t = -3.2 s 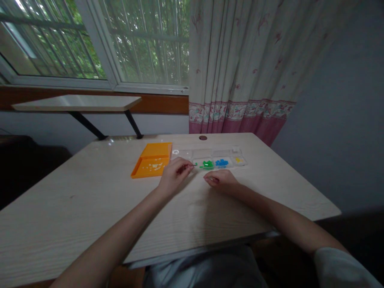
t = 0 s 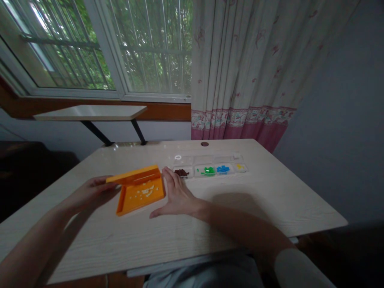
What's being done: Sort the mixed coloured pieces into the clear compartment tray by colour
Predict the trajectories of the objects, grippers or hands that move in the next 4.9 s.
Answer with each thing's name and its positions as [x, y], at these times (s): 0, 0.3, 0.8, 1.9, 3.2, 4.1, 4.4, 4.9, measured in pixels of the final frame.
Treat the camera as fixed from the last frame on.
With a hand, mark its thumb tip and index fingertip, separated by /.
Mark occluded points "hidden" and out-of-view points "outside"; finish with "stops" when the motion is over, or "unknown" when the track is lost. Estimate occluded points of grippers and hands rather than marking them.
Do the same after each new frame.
orange hinged case: [140, 191] [140, 194] [145, 206] [268, 166] [250, 145] stops
clear box of brown pieces: [182, 171] [182, 171] [182, 171] [182, 171] [181, 171] [175, 176] [172, 178] [172, 178]
left hand: [121, 179]/[121, 182] [122, 197]/[128, 191] [131, 216]/[139, 203] [171, 176]/[168, 161] [176, 177]/[170, 157] [168, 184]/[166, 158] [165, 185]/[167, 160] [166, 185]/[168, 161]
right hand: [150, 222]/[163, 170] [153, 211]/[155, 185] [154, 223]/[151, 201] [280, 174]/[272, 167] [251, 141]/[249, 136] [182, 161]/[177, 157] [177, 182]/[175, 176] [177, 186]/[177, 185]

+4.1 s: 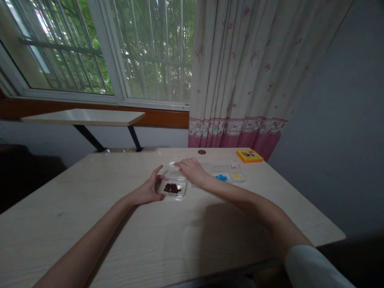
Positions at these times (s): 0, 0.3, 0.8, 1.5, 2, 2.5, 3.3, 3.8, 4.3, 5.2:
clear box of brown pieces: [172, 186] [169, 188] [169, 188] [168, 185] [219, 185] [261, 172] [255, 165] [258, 163] stops
clear box of green pieces: [203, 179] [203, 179] [203, 179] [203, 179] [203, 179] [203, 179] [203, 178] [198, 189] [198, 197] [194, 196]
left hand: [164, 195]/[162, 166] [161, 195]/[163, 168] [162, 195]/[165, 169] [162, 195]/[165, 170] [162, 196]/[168, 177] [166, 193]/[171, 182] [196, 187]/[188, 162] [188, 199]/[184, 169] [188, 207]/[182, 173] [188, 209]/[185, 176]
right hand: [180, 170]/[175, 165] [173, 193]/[172, 186] [173, 197]/[173, 195] [167, 196]/[166, 181] [220, 196]/[212, 179] [264, 177]/[258, 173] [259, 169]/[252, 164] [236, 164]/[229, 159] [206, 194]/[199, 185] [196, 208]/[195, 195]

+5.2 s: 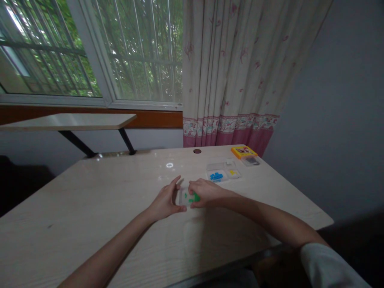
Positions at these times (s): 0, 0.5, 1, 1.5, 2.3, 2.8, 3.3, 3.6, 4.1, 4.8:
clear box of green pieces: [190, 196] [242, 176] [261, 171] stops
clear box of blue pieces: [217, 176] [217, 176] [217, 176] [217, 175] [200, 188] [196, 189] [196, 189] [198, 196] [267, 185] [269, 181]
left hand: [184, 209]/[180, 177] [185, 210]/[184, 181] [188, 207]/[190, 191] [211, 187]/[201, 162] [195, 199]/[189, 169] [190, 202]/[184, 173] [190, 194]/[188, 179] [188, 191]/[187, 179] [191, 191]/[187, 176] [236, 184]/[219, 159]
right hand: [192, 208]/[191, 195] [250, 182]/[237, 166] [267, 177]/[255, 170] [264, 174]/[254, 167] [218, 177]/[212, 162] [207, 190]/[205, 190] [206, 191]/[203, 189] [207, 203]/[199, 195] [277, 190]/[268, 185] [278, 184]/[271, 179]

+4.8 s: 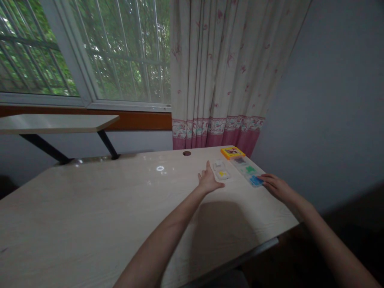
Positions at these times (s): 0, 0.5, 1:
small clear box of yellow pieces: [223, 173] [221, 174] [199, 192]
left hand: [225, 185]/[208, 161] [221, 183]/[210, 163] [195, 203]/[192, 182]
right hand: [264, 183]/[258, 178] [262, 180]/[258, 177] [218, 185]/[212, 175]

